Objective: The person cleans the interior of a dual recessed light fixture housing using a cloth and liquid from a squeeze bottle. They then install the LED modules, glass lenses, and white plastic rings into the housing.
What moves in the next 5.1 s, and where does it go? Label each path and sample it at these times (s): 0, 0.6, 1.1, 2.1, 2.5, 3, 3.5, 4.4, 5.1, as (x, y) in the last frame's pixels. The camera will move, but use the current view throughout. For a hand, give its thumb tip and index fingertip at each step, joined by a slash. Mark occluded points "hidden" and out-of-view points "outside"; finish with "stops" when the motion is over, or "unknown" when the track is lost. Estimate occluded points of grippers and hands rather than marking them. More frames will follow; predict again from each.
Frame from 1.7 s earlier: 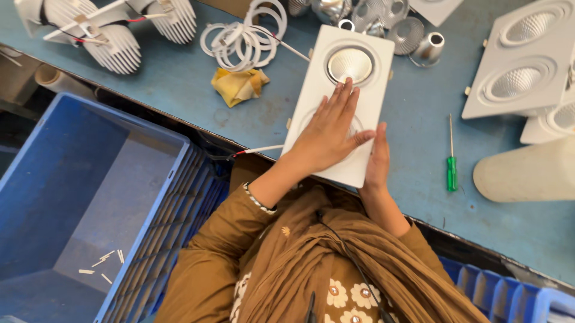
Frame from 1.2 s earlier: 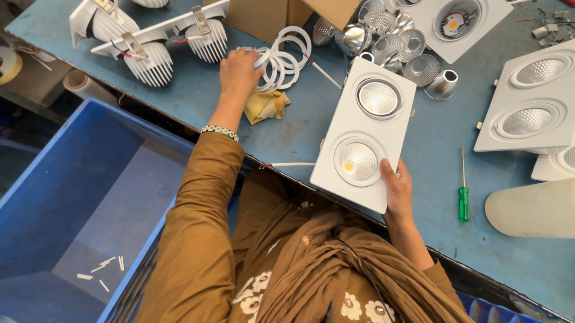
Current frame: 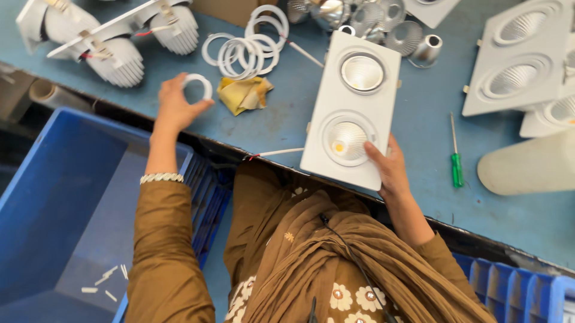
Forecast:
white dual light fixture with reflectors: (353, 109) (349, 121) (352, 121) (352, 124) (354, 122) (354, 122) (353, 122) (353, 127) (365, 124)
white plastic ring: (196, 90) (352, 79) (354, 81) (356, 86) (358, 86) (362, 86) (360, 86) (357, 86) (370, 83)
left hand: (213, 103)/(185, 71) (353, 104)/(358, 46) (352, 107)/(358, 54) (397, 54)/(379, 8) (405, 60)/(386, 16) (418, 62)/(400, 6) (420, 52)/outside (295, 92)/(299, 85) (317, 124)/(321, 116)
right hand: (368, 143)/(371, 130) (366, 154)/(367, 133) (368, 154)/(369, 134) (369, 154)/(369, 136) (372, 151)/(369, 134) (370, 151)/(369, 135) (369, 152)/(368, 132) (370, 157)/(370, 139) (381, 152)/(381, 136)

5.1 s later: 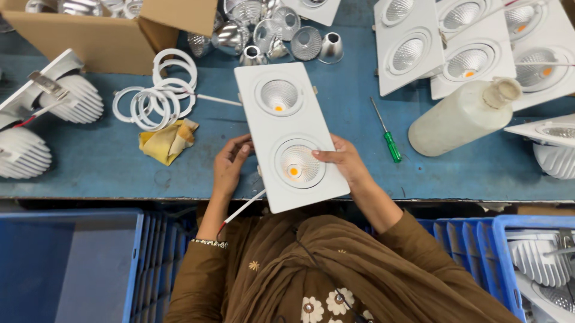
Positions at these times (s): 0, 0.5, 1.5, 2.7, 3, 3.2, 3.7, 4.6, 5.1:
white dual light fixture with reflectors: (289, 133) (317, 129) (307, 117) (309, 136) (309, 136) (309, 136) (313, 120) (486, 132) (480, 132)
white plastic ring: (279, 95) (309, 96) hidden (271, 127) (271, 127) (271, 127) (282, 113) (446, 112) (452, 109)
translucent plastic squeeze bottle: (462, 118) (462, 118) (462, 118) (488, 83) (390, 43) (331, 49) (325, 43) stops
left hand: (247, 146)/(251, 136) (249, 149)/(251, 139) (244, 146)/(247, 139) (235, 145)/(239, 138) (231, 142)/(236, 136) (230, 139)/(235, 132) (234, 131)/(238, 126) (238, 139)/(242, 134) (242, 143)/(245, 136)
right hand: (314, 153)/(310, 137) (340, 145)/(356, 116) (310, 129)/(309, 112) (518, 44)/(523, 41) (428, 15)/outside (340, 24)/(357, 4) (291, 101)/(297, 77) (476, 102)/(497, 84) (482, 99)/(497, 92)

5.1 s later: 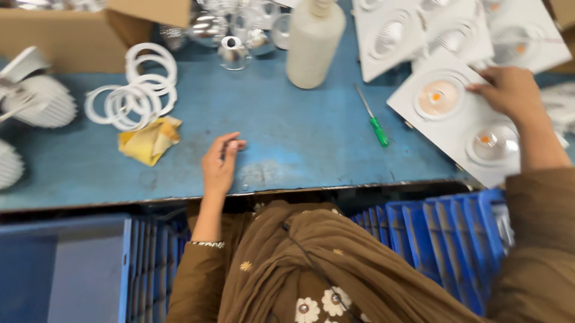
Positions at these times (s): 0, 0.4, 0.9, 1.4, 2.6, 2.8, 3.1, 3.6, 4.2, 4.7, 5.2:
white dual light fixture with reflectors: (465, 118) (461, 119) (459, 108) stops
translucent plastic squeeze bottle: (314, 41) (314, 41) (314, 41) (314, 41) (314, 41) (314, 41) (314, 41) (314, 41) (315, 32) (321, 7) (264, 56)
white dual light housing with exposed LEDs: outside outside outside outside outside outside (252, 104) (257, 108) stops
yellow cloth: (149, 141) (149, 141) (149, 141) (149, 141) (149, 141) (149, 141) (149, 141) (157, 145) (187, 157) (183, 161) (243, 146)
left hand: (234, 143)/(236, 136) (232, 149)/(234, 141) (237, 145)/(238, 138) (235, 135)/(239, 130) (239, 130)/(241, 128) (223, 134)/(229, 132) (124, 163)/(128, 160) (148, 151)/(138, 159) (170, 175)/(176, 169) (192, 144)/(180, 145) (218, 136)/(224, 129)
right hand: (465, 87)/(478, 79) (466, 70)/(471, 74) (481, 51)/(479, 51) outside unknown

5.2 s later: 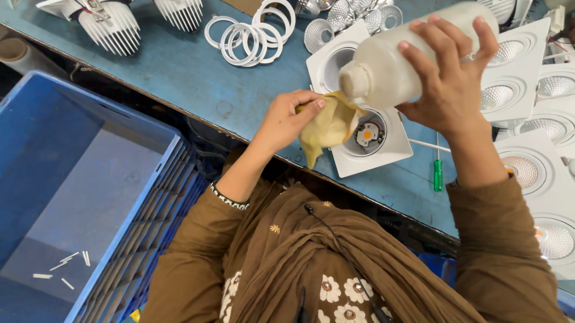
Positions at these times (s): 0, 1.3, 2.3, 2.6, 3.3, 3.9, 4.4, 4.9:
translucent plastic squeeze bottle: (415, 59) (446, 75) (453, 68) stops
white dual light housing with exposed LEDs: (357, 103) (357, 103) (367, 88) stops
yellow cloth: (327, 125) (276, 116) (334, 119) (331, 123) stops
left hand: (322, 104)/(326, 101) (257, 81)/(265, 89) (381, 145)/(379, 125) (382, 150)/(374, 131) (392, 146)/(377, 118) (387, 150)/(368, 120) (391, 152)/(368, 124) (387, 156)/(375, 139)
right hand: (403, 88)/(404, 50) (426, 81)/(477, 62) (401, 118)/(409, 105) stops

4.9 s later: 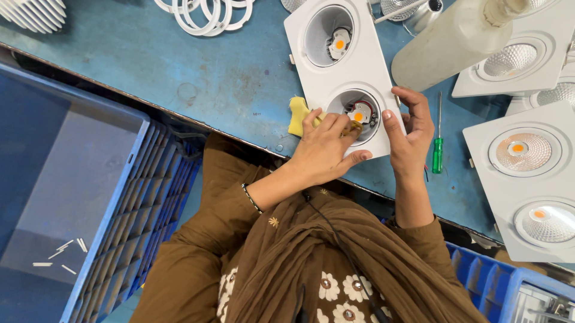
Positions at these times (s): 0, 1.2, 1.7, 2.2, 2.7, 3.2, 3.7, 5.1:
white dual light housing with exposed LEDs: (341, 76) (341, 77) (339, 78) (330, 85) (328, 86) (330, 85) (327, 89) (324, 90)
yellow cloth: (302, 116) (303, 108) (290, 84) (319, 53) (313, 61) stops
left hand: (370, 157)/(358, 132) (368, 151)/(357, 111) (295, 63)/(298, 50) (337, 92)/(323, 53) (337, 83)/(317, 60) (335, 95)/(322, 62) (335, 91)/(326, 59) (334, 70)/(319, 48)
right hand: (386, 110)/(397, 91) (385, 112)/(396, 92) (386, 112)/(398, 90) (394, 124)/(402, 96) (399, 119)/(404, 95) (400, 115)/(405, 92) (397, 115)/(403, 93) (394, 114)/(401, 93)

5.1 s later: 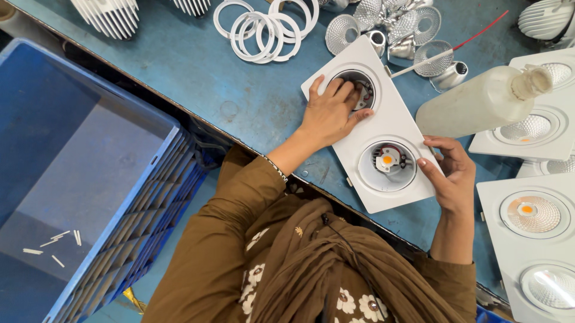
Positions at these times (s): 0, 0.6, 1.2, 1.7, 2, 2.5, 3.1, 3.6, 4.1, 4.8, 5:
yellow cloth: (354, 99) (353, 99) (358, 100) (311, 105) (311, 108) (360, 100) (308, 103) (309, 103) (305, 95) (306, 100) (303, 94)
left hand: (370, 113)/(358, 91) (354, 110)/(347, 101) (354, 108)/(356, 104) (355, 97)/(357, 99) (360, 104)/(362, 99) (360, 99)/(361, 97) (347, 94)/(350, 96) (356, 96)/(358, 96) (351, 93)/(353, 96) (349, 97)/(352, 101) (349, 91)/(349, 95)

